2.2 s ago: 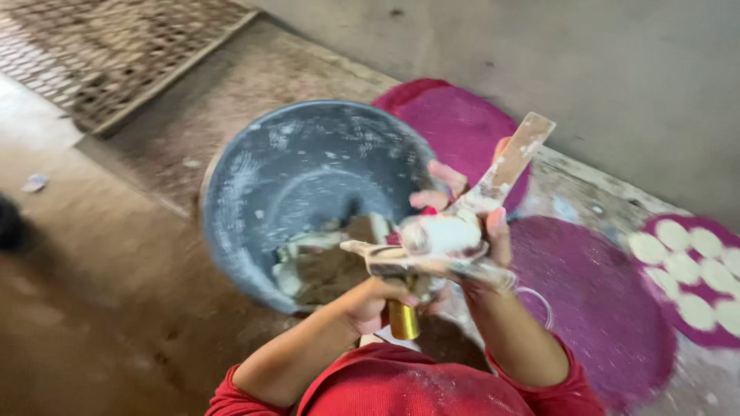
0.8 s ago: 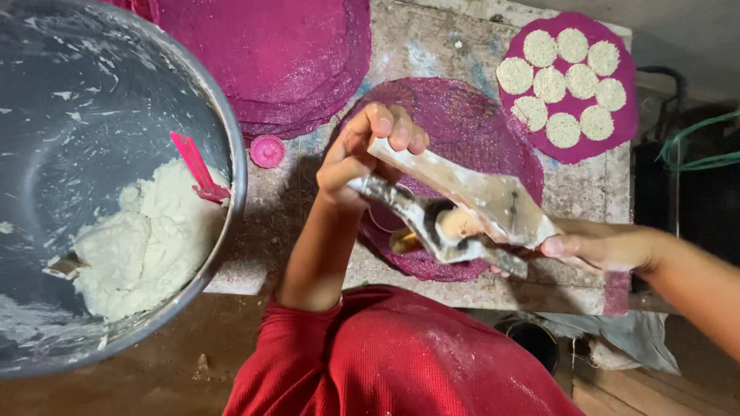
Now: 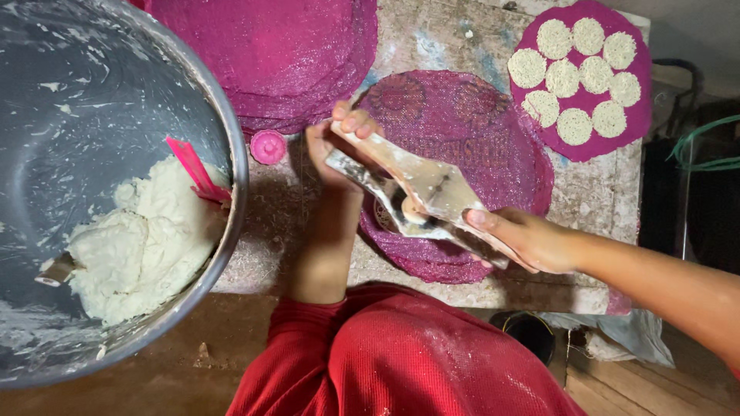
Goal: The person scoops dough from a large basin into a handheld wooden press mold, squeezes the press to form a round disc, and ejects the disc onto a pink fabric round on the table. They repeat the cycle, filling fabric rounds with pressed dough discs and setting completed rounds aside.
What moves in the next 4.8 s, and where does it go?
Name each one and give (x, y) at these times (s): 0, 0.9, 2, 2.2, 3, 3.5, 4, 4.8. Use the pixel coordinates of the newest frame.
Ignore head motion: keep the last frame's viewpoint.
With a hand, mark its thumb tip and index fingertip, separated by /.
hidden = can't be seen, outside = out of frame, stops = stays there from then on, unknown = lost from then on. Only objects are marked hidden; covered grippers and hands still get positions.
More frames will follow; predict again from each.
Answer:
wooden press mold with brass cylinder: (405, 211) (427, 197) (537, 194) (554, 192) (401, 171) (395, 174) (372, 170) (374, 156)
wooden press plunger: (437, 191) (459, 177) (601, 221) (613, 220) (431, 146) (415, 149) (393, 148) (400, 140)
white plastic ring: (393, 213) (393, 213) (404, 216) (393, 176) (381, 173) stops
left hand: (325, 119)/(336, 122) (345, 100)/(362, 99) (399, 248)/(401, 174) (391, 210)/(380, 132) (302, 67)/(329, 88) (295, 78)/(320, 101) (274, 64)/(305, 85) (282, 55)/(320, 70)
right hand: (477, 213)/(475, 257) (485, 203)/(490, 231) (602, 290)/(545, 217) (609, 288)/(557, 215) (465, 165)/(473, 200) (442, 170)/(460, 195) (420, 165)/(434, 191) (426, 159)/(424, 149)

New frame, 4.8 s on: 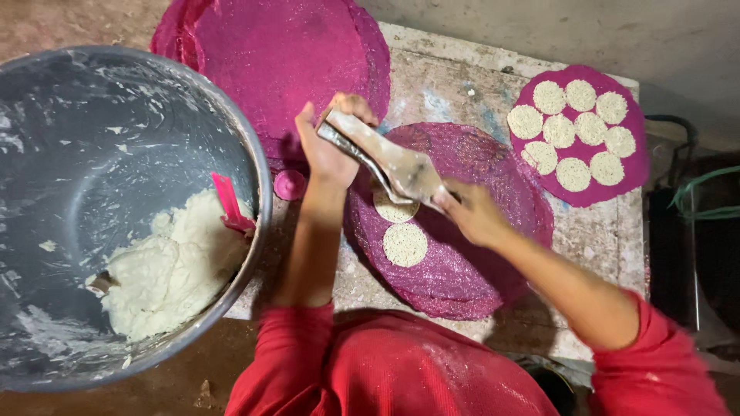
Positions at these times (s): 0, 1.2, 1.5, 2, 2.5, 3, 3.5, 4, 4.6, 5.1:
wooden press mold with brass cylinder: (387, 187) (444, 274) (347, 348) (20, 339) outside outside outside outside outside (57, 294)
wooden press plunger: (410, 173) (441, 309) (389, 385) (196, 323) outside outside outside outside outside (68, 212)
flat wooden dough spatula: (102, 283) hidden hidden hidden hidden (43, 149) (87, 182) (34, 129) (93, 150) (124, 197)
left hand: (311, 103)/(342, 114) (442, 342)/(481, 276) (335, 366)/(366, 329) (44, 336)/(65, 304) outside outside outside outside outside (87, 299)/(56, 250)
right hand: (434, 191)/(432, 183) (489, 348)/(514, 307) (437, 411)/(416, 335) (237, 241)/(206, 243) (100, 291)/(105, 254) (17, 162)/outside (68, 209)/(36, 181) outside (45, 178)/(45, 152) (63, 320)/(7, 310)

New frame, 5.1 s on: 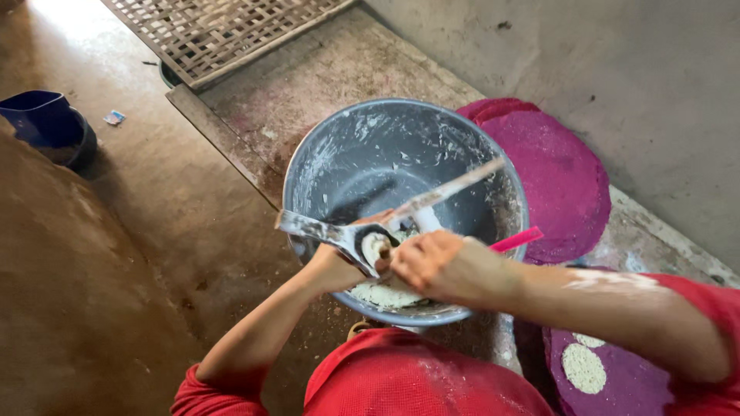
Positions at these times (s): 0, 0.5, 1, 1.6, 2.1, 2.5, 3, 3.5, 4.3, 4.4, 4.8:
wooden press mold with brass cylinder: (370, 248) (343, 203) (362, 226) (449, 271) (525, 369) (596, 394) outside outside outside outside outside
wooden press plunger: (416, 208) (341, 125) (408, 178) (563, 241) outside outside outside outside outside outside outside
white plastic ring: (611, 304) (611, 304) (611, 304) (611, 304) (611, 304) (611, 304) (611, 304) (611, 304) (611, 304) (611, 304) (578, 342)
flat wooden dough spatula: (406, 209) (384, 233) (389, 233) (361, 267) stops
purple-pink mesh round: (630, 370) (630, 370) (630, 370) (630, 370) (630, 370) (630, 370) (606, 372) (623, 382) (631, 392) (626, 387) (638, 383)
left hand: (386, 263)/(387, 223) (354, 191)/(320, 151) (372, 219)/(372, 180) (460, 315)/(487, 277) (535, 409)/(554, 377) outside/(597, 402) outside outside (554, 347)/(548, 326) (547, 365)/(531, 329) (560, 360)/(563, 350)
right hand: (421, 273)/(403, 249) (411, 258)/(403, 236) (421, 254)/(419, 246) (616, 264)/(539, 203) outside outside outside outside outside outside outside

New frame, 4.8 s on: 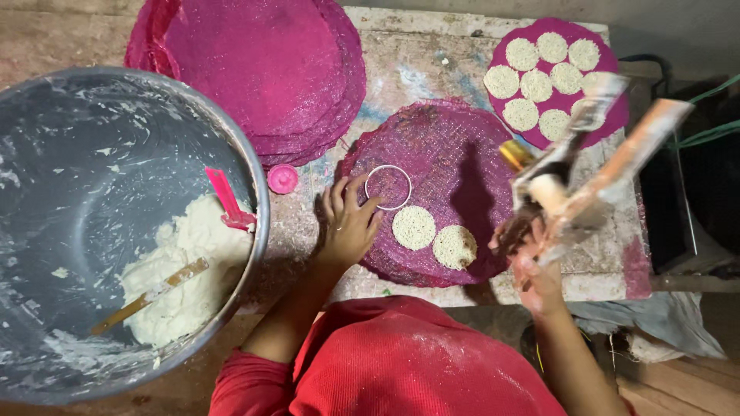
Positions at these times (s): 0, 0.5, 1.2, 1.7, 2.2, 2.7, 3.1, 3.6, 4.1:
wooden press mold with brass cylinder: (534, 185) (410, 221) (386, 187) (378, 170) (388, 169) (394, 155) (499, 136) (512, 144) (420, 140)
wooden press plunger: (578, 210) (455, 191) (408, 163) (400, 152) (412, 149) (433, 154) (538, 149) (550, 151) (443, 118)
white plastic ring: (387, 187) (387, 183) (387, 183) (387, 183) (387, 183) (387, 183) (390, 186) (410, 148) (409, 148)
left hand: (381, 216)/(381, 204) (331, 133)/(375, 107) (311, 119)/(320, 120) (306, 91)/(318, 96) (320, 93)/(331, 96) (362, 120)/(368, 112) (390, 217)/(390, 153) (413, 171)/(409, 110) (333, 55)/(362, 71)
right hand: (524, 263)/(530, 215) (484, 216)/(457, 241) (437, 173)/(452, 219) (429, 169)/(432, 191) (442, 160)/(455, 195) (456, 184)/(447, 170) (551, 199)/(501, 178) (562, 194)/(510, 187) (468, 125)/(479, 163)

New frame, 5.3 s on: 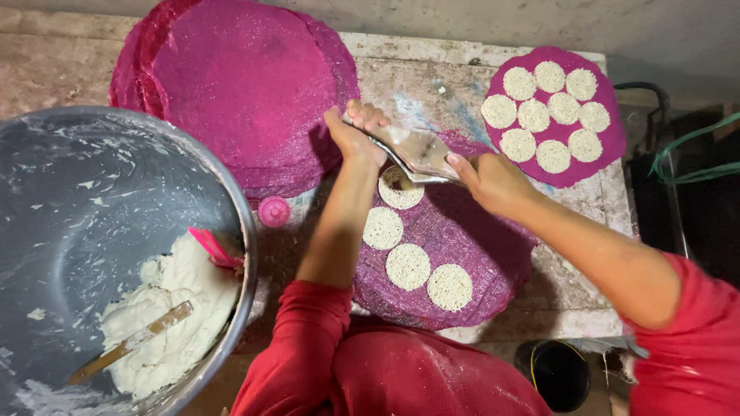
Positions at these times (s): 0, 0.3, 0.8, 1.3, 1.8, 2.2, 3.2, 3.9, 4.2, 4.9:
wooden press mold with brass cylinder: (407, 171) (412, 168) (416, 158) (494, 167) (547, 201) (562, 224) outside outside outside outside
wooden press plunger: (422, 153) (425, 150) (436, 144) (517, 172) (568, 210) (583, 230) outside outside outside outside
white plastic ring: (401, 187) (401, 187) (401, 187) (400, 185) (400, 185) (430, 164) (442, 158) stops
flat wooden dough spatula: (132, 342) (132, 342) (132, 342) (132, 342) (132, 342) (132, 342) (132, 342) (132, 342) (111, 289) (112, 325)
purple-pink mesh round: (439, 229) (439, 229) (439, 229) (427, 230) (428, 219) stops
left hand: (329, 95)/(349, 112) (336, 89)/(354, 104) (384, 154)/(377, 143) (378, 199)/(382, 176) (412, 206)/(382, 150) (444, 191)/(421, 123) outside/(226, 415) outside outside outside
right hand: (450, 159)/(469, 189) (451, 154)/(467, 184) (466, 156)/(466, 185) (535, 203)/(498, 206) (576, 244)/(529, 241) (588, 264)/(544, 249) outside (119, 336)/(102, 326) (121, 281)/(125, 273) (137, 314)/(134, 314)

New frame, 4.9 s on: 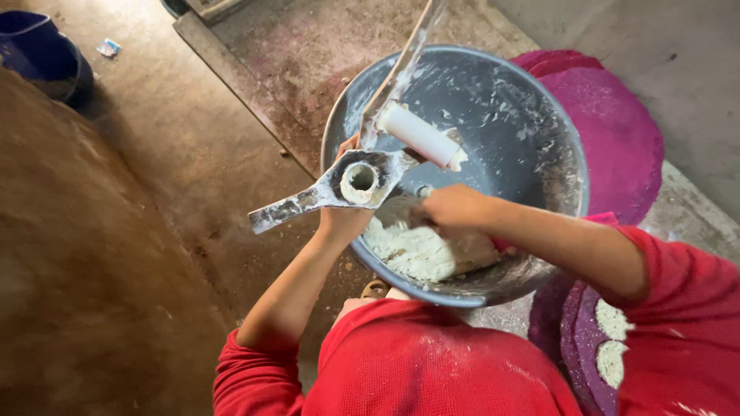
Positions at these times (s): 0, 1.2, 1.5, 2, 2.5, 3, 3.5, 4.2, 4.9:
wooden press mold with brass cylinder: (360, 180) (432, 191) (422, 176) (429, 201) (405, 205) (411, 201) (372, 142) (576, 321) outside
wooden press plunger: (382, 110) (468, 119) (431, 87) (477, 142) (458, 156) (464, 155) (387, 76) outside outside
flat wooden dough spatula: (407, 217) (441, 164) (460, 176) (463, 200) (441, 206) (437, 209) (409, 188) (377, 208) (377, 208)
left hand: (393, 177)/(374, 144) (445, 185)/(437, 147) (436, 176)/(429, 153) (430, 186)/(424, 146) (429, 222)/(427, 175) (431, 217)/(422, 180) (396, 144)/(370, 105) (595, 365)/(592, 331) outside
right hand: (437, 227)/(426, 224) (505, 215)/(495, 188) (509, 230)/(494, 200) (508, 224)/(520, 235) (573, 251)/(556, 236) (502, 243)/(489, 228) (458, 238)/(448, 218) outside outside

